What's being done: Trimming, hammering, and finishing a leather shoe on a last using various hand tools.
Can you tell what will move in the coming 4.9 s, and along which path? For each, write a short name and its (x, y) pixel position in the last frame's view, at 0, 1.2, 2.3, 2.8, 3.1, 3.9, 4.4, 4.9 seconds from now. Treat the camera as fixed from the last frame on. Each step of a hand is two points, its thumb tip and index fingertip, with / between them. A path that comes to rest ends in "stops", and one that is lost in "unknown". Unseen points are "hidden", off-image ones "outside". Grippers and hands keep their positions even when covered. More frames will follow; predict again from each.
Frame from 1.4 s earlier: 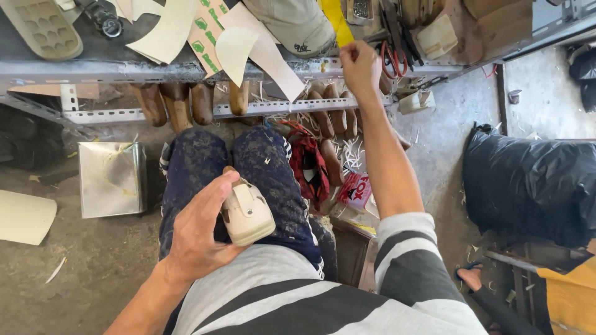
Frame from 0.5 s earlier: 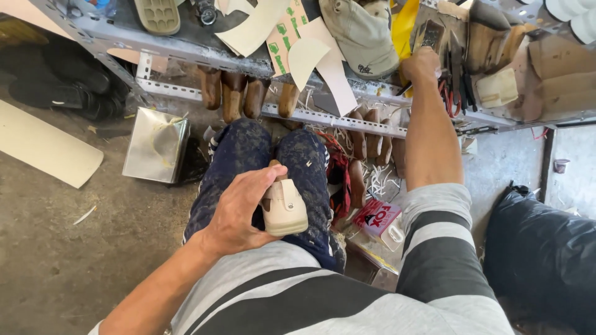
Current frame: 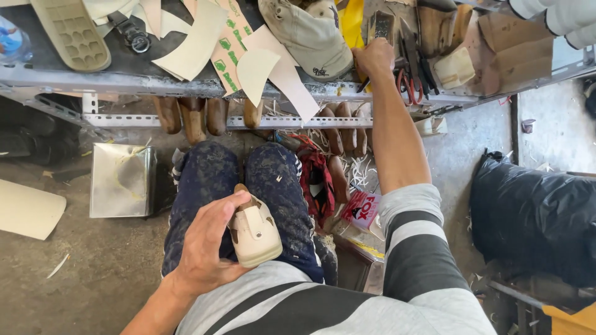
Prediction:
cream leather shoe on wooden last: (254, 231) (257, 232) (257, 230) (256, 229) (255, 227) (257, 235) (241, 239) (240, 244)
thin yellow stick: hidden hidden hidden hidden hidden (297, 237) (323, 255) (296, 289)
left hand: (266, 252)/(229, 207) (271, 253)/(232, 208) (270, 254)/(233, 203) (270, 251)/(234, 201) (270, 251)/(231, 199) (271, 247)/(239, 203) (260, 250)/(212, 208) (262, 255)/(218, 215)
right hand: (350, 50)/(364, 57) (345, 51)/(357, 58) (353, 54)/(356, 61) (348, 52)/(353, 60) (357, 52)/(355, 57) (265, 272)/(281, 218) (320, 255)/(297, 222) (293, 301)/(276, 283)

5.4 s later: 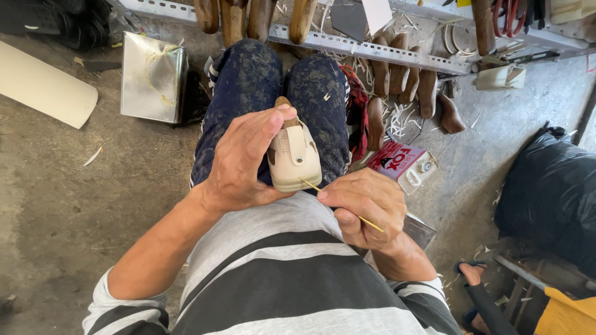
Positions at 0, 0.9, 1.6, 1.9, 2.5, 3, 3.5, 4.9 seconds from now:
cream leather shoe on wooden last: (294, 153) (278, 145) (259, 144) (257, 144) (259, 140) (262, 143) (262, 142) (254, 141)
thin yellow stick: (344, 206) (332, 191) (302, 187) (315, 159) (307, 142) (295, 194) (301, 193) (315, 132)
left hand: (310, 174)/(281, 113) (286, 171)/(276, 136) (257, 175)/(231, 144) (255, 173)/(227, 145) (260, 171)/(229, 138) (263, 173)/(241, 144) (262, 175)/(239, 143) (252, 174)/(219, 142)
right hand: (341, 216)/(321, 199) (337, 195)/(309, 189) (302, 187)/(279, 186) (305, 175)/(285, 164) (285, 167)/(281, 133) (289, 202)/(272, 195) (300, 197)/(281, 194) (293, 157)/(303, 122)

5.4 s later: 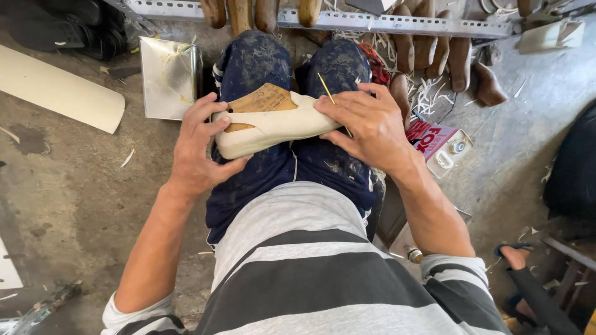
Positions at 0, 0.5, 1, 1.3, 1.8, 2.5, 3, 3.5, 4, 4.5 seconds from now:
thin yellow stick: (335, 105) (333, 110) (292, 155) (303, 154) (327, 150) (358, 138) (369, 137) (371, 138) (389, 124) (393, 110)
left hand: (251, 149)/(229, 121) (245, 153)/(286, 144) (245, 152)/(285, 140) (246, 152)/(284, 140) (243, 152)/(286, 140) (242, 150)/(283, 141) (239, 150)/(285, 143) (242, 148)/(284, 143) (241, 147)/(284, 143) (252, 150)/(281, 143)
right hand: (318, 130)/(319, 108) (318, 142)/(318, 101) (290, 158)/(283, 151) (300, 154)/(294, 150) (324, 150)/(318, 146) (359, 136)/(347, 135) (371, 135)/(357, 133) (374, 138)/(357, 137) (398, 121)/(377, 122) (406, 108)/(384, 106)

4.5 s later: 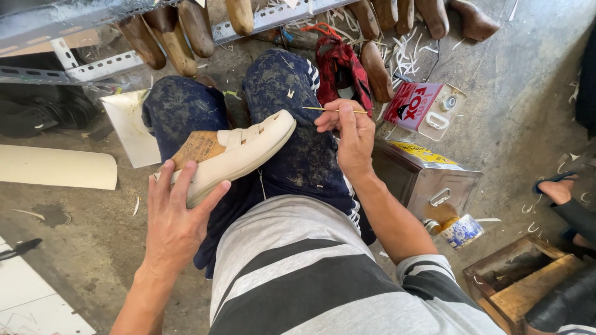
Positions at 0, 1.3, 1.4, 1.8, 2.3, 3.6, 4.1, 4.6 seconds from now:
cream leather shoe on wooden last: (224, 155) (215, 187) (208, 195) (211, 194) (212, 195) (190, 192) (184, 190) (185, 173)
thin yellow stick: (334, 110) (274, 175) (282, 173) (305, 266) (300, 260) (259, 229) (256, 207) (223, 105)
left hand: (206, 193)/(225, 183) (261, 220)/(180, 179) (260, 221)/(176, 181) (268, 218)/(189, 177) (268, 220)/(192, 178) (208, 232)/(103, 205) (188, 236)/(85, 211) (139, 237)/(71, 218)
right hand: (346, 105)/(325, 107) (261, 220)/(255, 179) (269, 211)/(261, 172) (302, 294)/(290, 258) (294, 280)/(286, 251) (263, 237)/(245, 228) (264, 213)/(245, 208) (252, 156)/(206, 109)

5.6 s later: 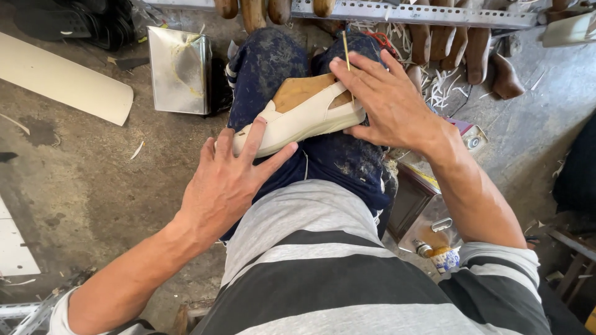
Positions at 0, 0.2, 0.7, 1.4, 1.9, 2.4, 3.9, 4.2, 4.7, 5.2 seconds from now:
cream leather shoe on wooden last: (298, 114) (298, 112) (301, 112) (301, 111) (303, 111) (304, 112) (305, 113) (306, 117) (289, 161) (293, 170)
thin yellow stick: (348, 67) (369, 137) (297, 159) (333, 144) (354, 144) (327, 156) (383, 73) (367, 67) (322, 119) (375, 127)
left hand: (249, 161)/(292, 144) (248, 157)/(292, 142) (251, 160)/(279, 147) (249, 159)/(293, 141) (249, 162)/(294, 142) (252, 160)/(293, 142) (244, 161)/(293, 142) (228, 156)/(258, 139) (299, 197)/(237, 131) (316, 195)/(252, 133)
right hand: (351, 134)/(334, 64) (357, 140)/(341, 108) (287, 160)/(273, 156) (334, 147)/(325, 142) (351, 140)/(339, 136) (327, 157)/(312, 153) (353, 139)/(372, 65) (357, 136)/(361, 67) (302, 203)/(309, 122) (344, 210)/(370, 116)

